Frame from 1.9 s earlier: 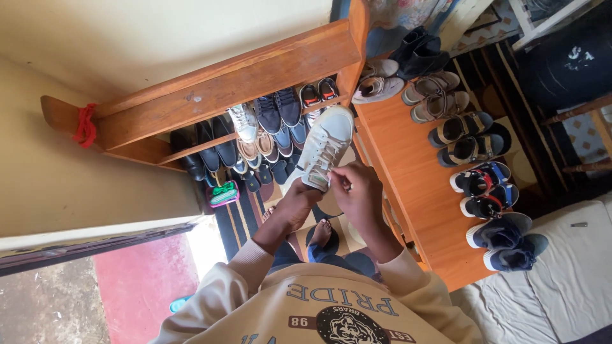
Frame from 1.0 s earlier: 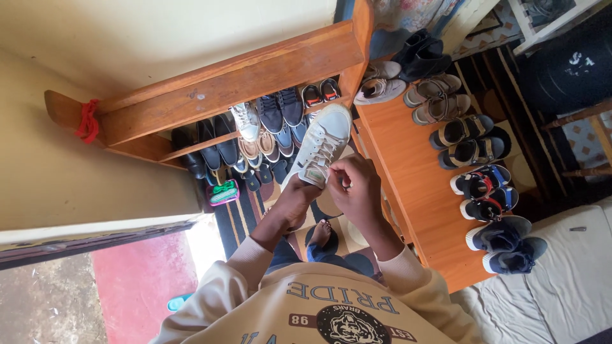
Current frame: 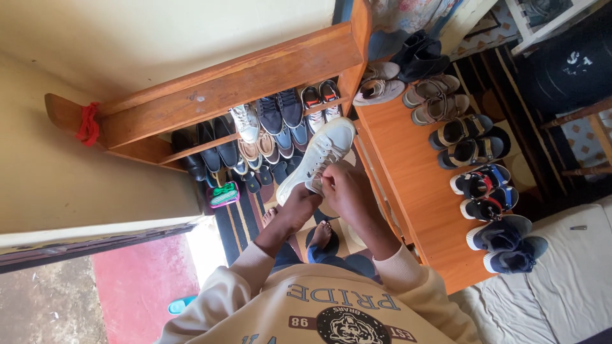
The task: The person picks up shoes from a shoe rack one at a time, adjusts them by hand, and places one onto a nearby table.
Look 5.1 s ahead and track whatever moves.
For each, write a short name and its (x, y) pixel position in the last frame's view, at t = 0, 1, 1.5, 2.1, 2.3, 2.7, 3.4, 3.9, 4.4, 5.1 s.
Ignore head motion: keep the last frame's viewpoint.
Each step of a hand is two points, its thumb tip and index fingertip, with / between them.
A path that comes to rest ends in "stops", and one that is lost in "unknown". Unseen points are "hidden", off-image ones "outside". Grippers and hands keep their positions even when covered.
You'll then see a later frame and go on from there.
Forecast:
white lace-up sneaker: (318, 159) (323, 149) (324, 149) (324, 163) (329, 163) (325, 166) (330, 164) (328, 164) (333, 163) (331, 169)
left hand: (320, 199)/(329, 192) (323, 193)/(331, 177) (328, 188)/(330, 162) (320, 176)/(326, 167) (321, 175)/(323, 170) (314, 174)/(321, 168) (325, 168)/(330, 162) (316, 159)/(317, 153) (328, 189)/(329, 171) (323, 183)/(331, 171)
right hand: (323, 180)/(329, 178) (340, 178)/(340, 173) (326, 184)/(337, 178) (339, 180)/(343, 173) (343, 180)/(346, 174) (343, 181)/(347, 178) (348, 178)/(352, 177) (348, 181)/(351, 179) (347, 178)/(353, 177) (341, 186)/(349, 176)

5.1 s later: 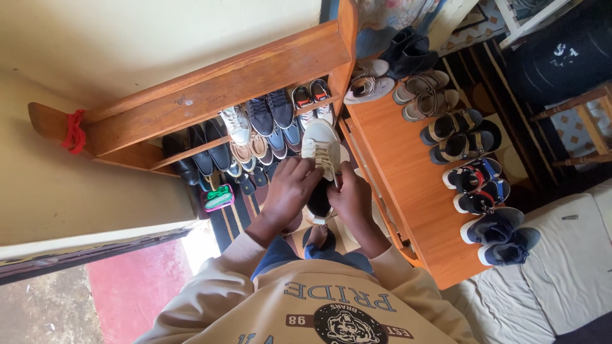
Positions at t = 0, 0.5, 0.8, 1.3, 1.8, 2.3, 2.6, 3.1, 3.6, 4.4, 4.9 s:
white lace-up sneaker: (322, 167) (320, 159) (328, 163) (346, 159) (366, 155) (398, 159) (406, 148) (399, 126) (390, 122) stops
left hand: (314, 182)/(322, 169) (313, 172)/(321, 162) (326, 173)/(333, 163) (336, 200)/(335, 187) (336, 189)/(346, 179) (366, 171)/(357, 161) (375, 165)/(363, 162) (368, 147)/(362, 149) (363, 142)/(361, 145) (365, 140)/(360, 137) (362, 142)/(358, 137)
right hand: (333, 184)/(340, 173) (328, 176)/(338, 169) (331, 170)/(338, 166) (348, 169)/(358, 168) (370, 162)/(381, 167) (402, 162)/(412, 168) (409, 152)/(418, 154) (402, 131)/(409, 129) (392, 126)/(397, 125) stops

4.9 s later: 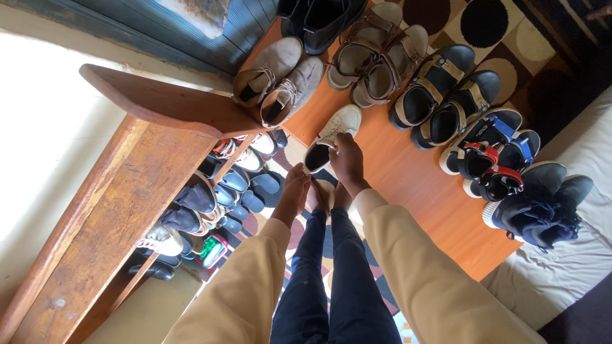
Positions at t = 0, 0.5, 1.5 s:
white lace-up sneaker: (331, 137) (331, 138) (317, 163)
left hand: (308, 176)/(303, 164) (310, 174)/(306, 164) (284, 231)/(287, 214)
right hand: (330, 149)/(337, 146) (333, 149)/(337, 146) (320, 217)/(326, 210)

